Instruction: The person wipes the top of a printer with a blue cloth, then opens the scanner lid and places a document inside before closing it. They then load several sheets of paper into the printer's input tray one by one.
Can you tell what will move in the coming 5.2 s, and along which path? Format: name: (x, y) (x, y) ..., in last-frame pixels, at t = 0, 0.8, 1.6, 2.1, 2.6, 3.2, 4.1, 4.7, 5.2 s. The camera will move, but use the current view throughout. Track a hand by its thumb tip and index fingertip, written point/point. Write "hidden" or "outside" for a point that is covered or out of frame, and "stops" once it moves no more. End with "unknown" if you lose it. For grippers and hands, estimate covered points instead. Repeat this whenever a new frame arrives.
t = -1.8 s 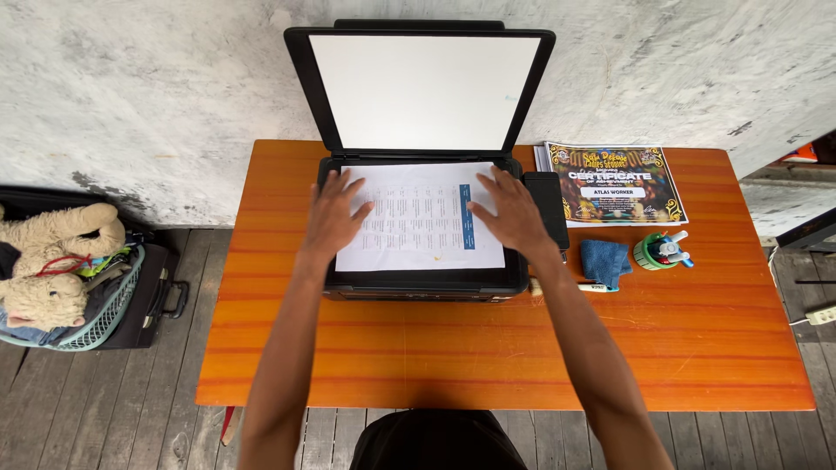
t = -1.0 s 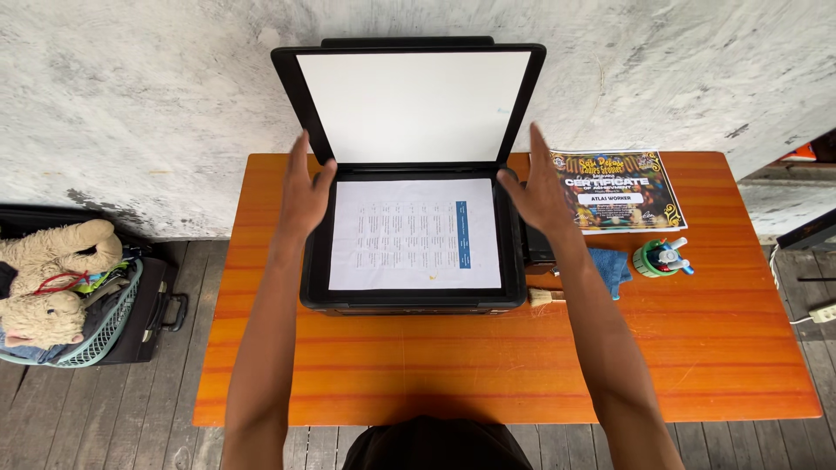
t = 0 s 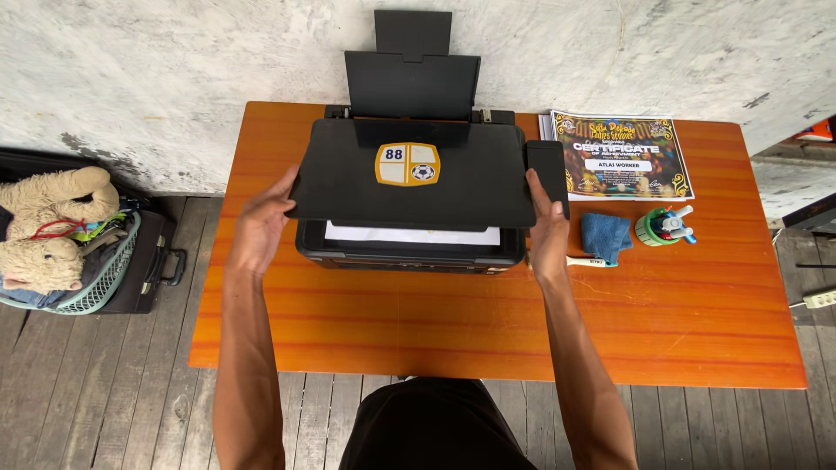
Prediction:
black scanner lid with sticker: (410, 170) (427, 176) stops
colorful Atlas Worker certificate: (619, 155) (619, 155) (619, 155) (619, 155) (620, 147) (639, 145) (679, 114) (667, 146) (672, 139)
left hand: (293, 200)/(297, 171) (334, 225)/(339, 201) (534, 164)/(532, 144) (610, 164)/(596, 144) (586, 167)/(557, 142) (598, 158)/(582, 140) (613, 136)/(608, 133) (599, 174)/(579, 149) (582, 165)/(582, 156)
right hand: (559, 201)/(531, 176) (480, 230)/(491, 200) (593, 188)/(582, 174) (665, 154)/(670, 134) (667, 167)/(679, 157) (681, 163)/(701, 139) (727, 137)/(734, 129) (721, 161)/(733, 143) (723, 153)/(730, 147)

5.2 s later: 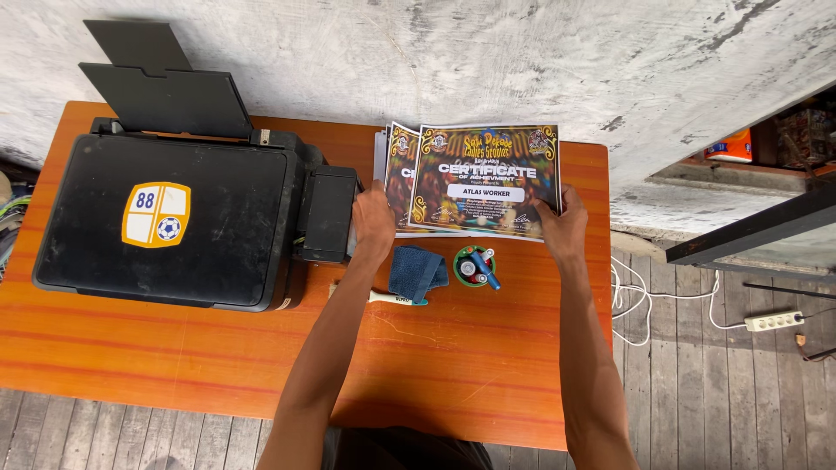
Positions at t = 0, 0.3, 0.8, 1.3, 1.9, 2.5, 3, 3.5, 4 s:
colorful Atlas Worker certificate: (485, 180) (482, 159) (366, 109) (159, 47) (125, 53) (161, 74) (157, 95) (151, 101) (154, 105)
left hand: (382, 205)/(381, 196) (390, 190)/(382, 179) (284, 161)/(275, 165) (133, 160)/(126, 151) (79, 106)/(78, 86) (104, 111)/(86, 83) (98, 114)/(92, 108) (96, 111)/(86, 104) (93, 113)/(93, 118)
right hand: (536, 200)/(544, 193) (545, 179)/(552, 172) (471, 149)/(484, 125) (192, 117)/(194, 115) (161, 69)/(166, 71) (211, 102)/(217, 107) (184, 93)/(193, 93) (179, 84)/(193, 87) (182, 91)/(195, 92)

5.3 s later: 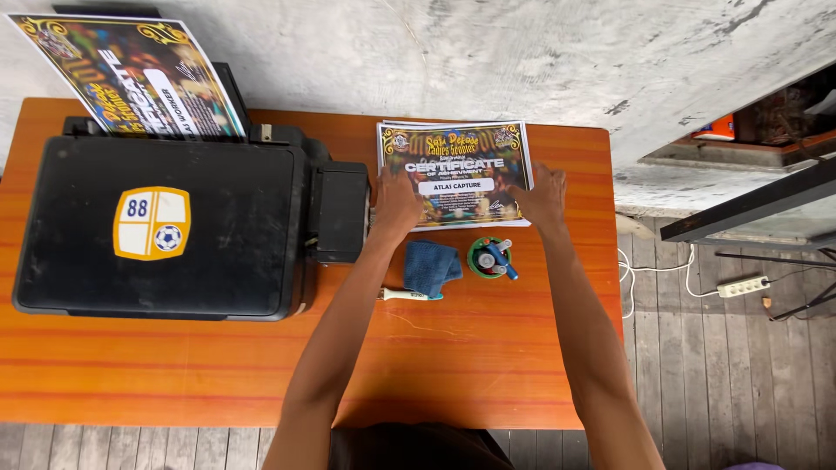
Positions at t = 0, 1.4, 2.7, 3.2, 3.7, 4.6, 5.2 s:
colorful Atlas Capture certificate: (455, 175) (473, 164) (131, 71) (157, 86) (163, 95) (168, 100) (142, 88)
left hand: (419, 193)/(409, 177) (409, 175)/(407, 185) (79, 141)/(79, 118) (116, 130)/(90, 97) (109, 119)/(90, 93) (123, 144)/(115, 134) (232, 161)/(237, 153)
right hand: (506, 189)/(534, 162) (544, 172)/(543, 174) (181, 88)/(188, 84) (202, 97)/(205, 87) (209, 89)/(214, 88) (213, 102)/(218, 97) (313, 151)/(308, 138)

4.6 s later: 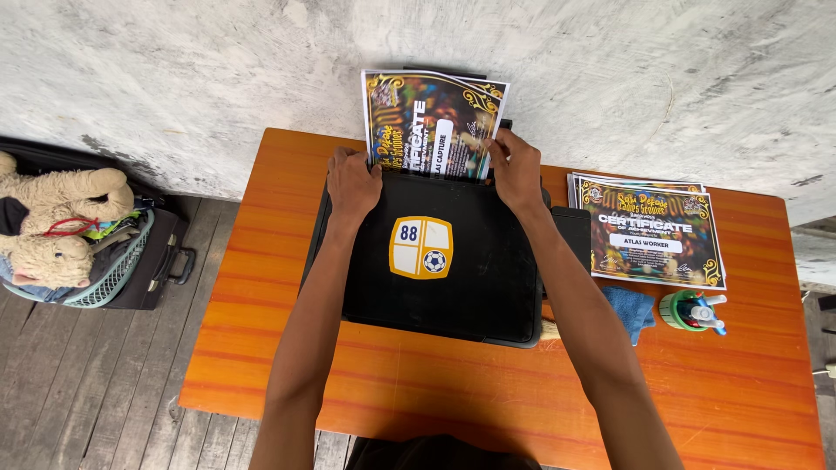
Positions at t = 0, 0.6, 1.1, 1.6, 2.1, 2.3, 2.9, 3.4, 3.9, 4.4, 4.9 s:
colorful Atlas Capture certificate: (428, 133) (409, 121) (409, 121) (409, 121) (409, 121) (409, 121) (409, 121) (409, 121) hidden hidden hidden
colorful Atlas Worker certificate: (647, 232) (647, 232) (647, 232) (663, 231) (681, 213) (688, 201) (652, 168) (494, 119) (426, 121) (432, 120) (426, 127)
left hand: (377, 167)/(369, 158) (502, 194)/(502, 186) (631, 232)/(624, 224) (620, 252)/(608, 221) (615, 236)/(608, 226) (616, 227)/(608, 218) (567, 234)/(554, 207) (399, 197)/(383, 174) (376, 165)/(348, 131) (379, 179)/(361, 138) (377, 178)/(367, 150)
right hand: (487, 139)/(486, 135) (581, 191)/(575, 179) (704, 237)/(721, 215) (716, 245)/(732, 231) (752, 229)/(749, 225) (762, 227)/(759, 217) (658, 235)/(658, 223) (544, 148)/(545, 153) (474, 124)/(475, 122) (480, 134)/(479, 129) (479, 146)/(483, 151)

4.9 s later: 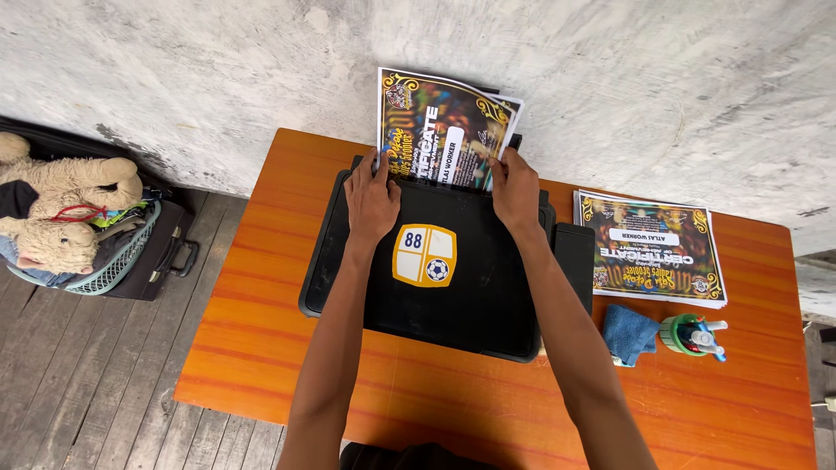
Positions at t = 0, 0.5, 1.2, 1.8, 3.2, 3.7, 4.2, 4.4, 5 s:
colorful Atlas Worker certificate: (647, 247) (647, 247) (642, 242) (661, 245) (556, 117) (452, 114) (442, 134) stops
left hand: (390, 183)/(382, 155) (478, 192)/(479, 164) (626, 263)/(611, 232) (628, 253)/(622, 247) (445, 215)/(426, 193) (388, 174)/(365, 143) (390, 171)/(373, 139) (391, 172)/(373, 141) (402, 175)/(380, 144)
right hand: (491, 159)/(496, 163) (570, 192)/(572, 179) (700, 267)/(726, 248) (723, 266)/(738, 249) (592, 172)/(585, 172) (508, 132)/(504, 129) (482, 159)/(480, 162) (483, 161)/(482, 166) (489, 159)/(491, 163)

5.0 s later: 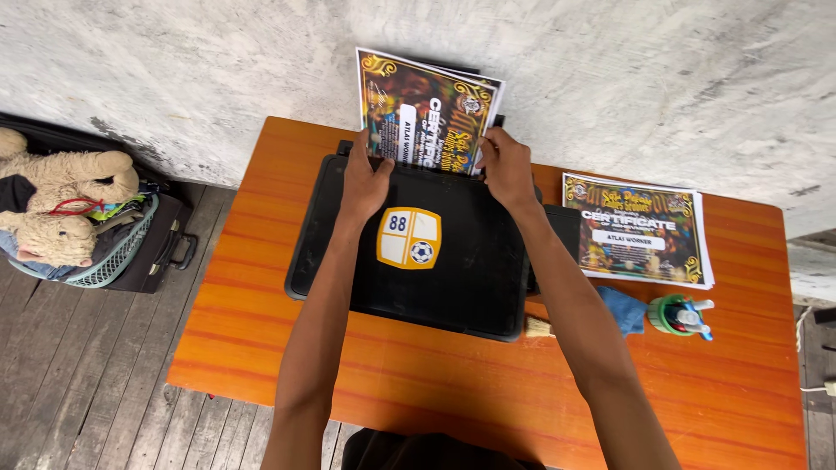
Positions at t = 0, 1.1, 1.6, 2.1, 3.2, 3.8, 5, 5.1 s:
colorful Atlas Worker certificate: (425, 123) (483, 127) (483, 127) (483, 127) hidden hidden hidden hidden
colorful Atlas Worker certificate: (631, 231) (631, 231) (696, 237) (743, 192) (439, 101) (424, 124) (436, 122) (436, 122)
left hand: (388, 160)/(365, 130) (611, 245)/(589, 226) (619, 244)/(608, 227) (624, 222)/(619, 200) (373, 174)/(355, 153) (380, 150)/(356, 119) (424, 166)/(412, 137) (458, 171)/(453, 145)
right hand: (474, 142)/(477, 147) (684, 258)/(718, 234) (703, 258)/(728, 246) (805, 214)/(817, 205) (494, 112)/(500, 129) (464, 157)/(470, 159) (502, 156)/(515, 126) (530, 170)/(538, 142)

